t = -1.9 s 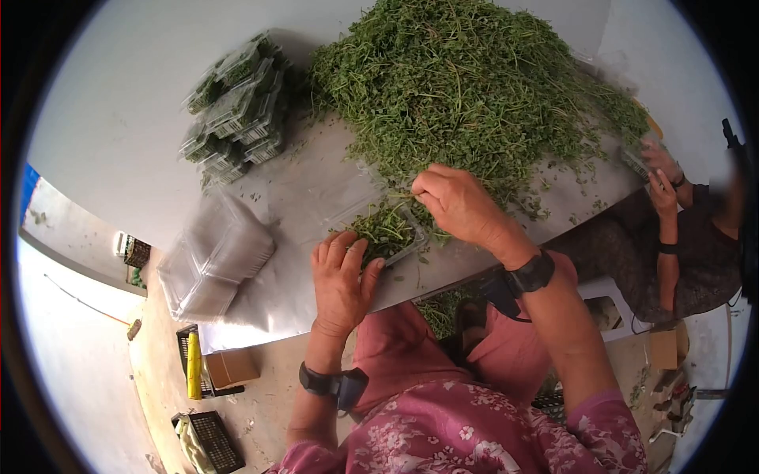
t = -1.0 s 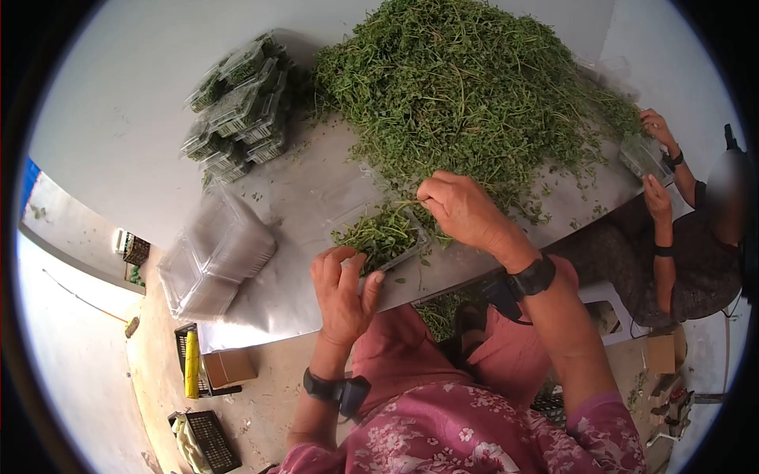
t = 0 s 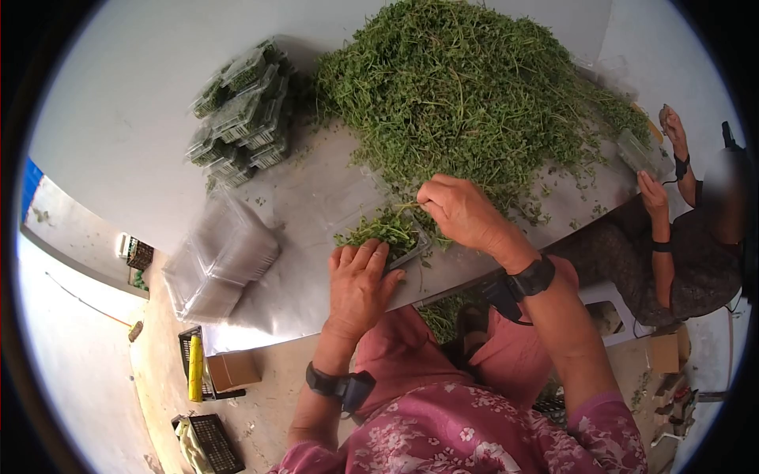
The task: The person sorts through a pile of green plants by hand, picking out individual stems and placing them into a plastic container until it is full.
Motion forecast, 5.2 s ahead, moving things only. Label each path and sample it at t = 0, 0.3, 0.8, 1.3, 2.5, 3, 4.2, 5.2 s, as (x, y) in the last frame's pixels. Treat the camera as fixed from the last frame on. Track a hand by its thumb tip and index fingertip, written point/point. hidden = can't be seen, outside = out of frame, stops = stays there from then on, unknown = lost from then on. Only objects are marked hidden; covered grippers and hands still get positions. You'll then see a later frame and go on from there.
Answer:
thin green plant stem: (409, 206) (411, 206) (420, 200) (440, 184) hidden hidden hidden hidden
left hand: (398, 274)/(384, 244) (396, 273)/(383, 245) (408, 268)/(390, 237) (405, 271)/(393, 243) (381, 270)/(368, 254) (377, 267)/(370, 253) unknown
right hand: (427, 204)/(426, 200) (428, 203)/(428, 200) (434, 197)/(432, 190) (451, 196)/(447, 194) (493, 183)/(492, 177) (494, 169)/(496, 167) (519, 198)/(523, 196) (503, 172)/(498, 165)

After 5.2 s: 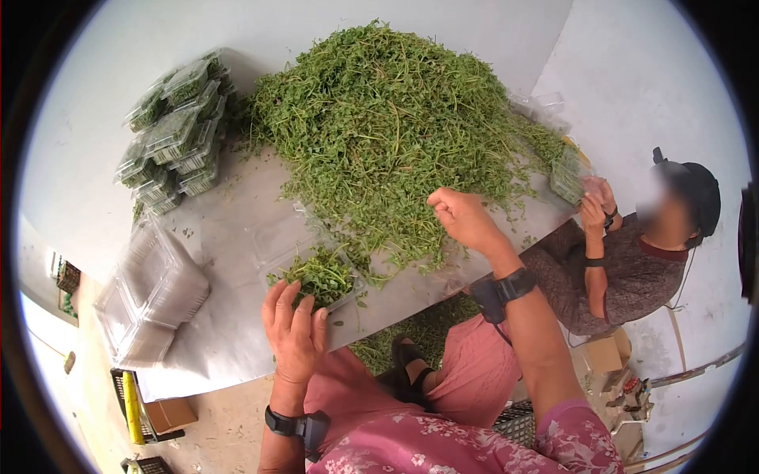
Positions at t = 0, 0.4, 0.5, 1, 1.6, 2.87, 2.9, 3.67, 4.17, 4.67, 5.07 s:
right hand: (438, 210)/(433, 203) (429, 215)/(430, 210) (428, 218)/(430, 214) (437, 209)/(441, 211) (436, 234)/(456, 236) (449, 226)/(448, 221) (449, 225)/(447, 219) (430, 227)/(429, 219) (427, 224)/(424, 215) (429, 228)/(425, 224) (433, 228)/(431, 223)

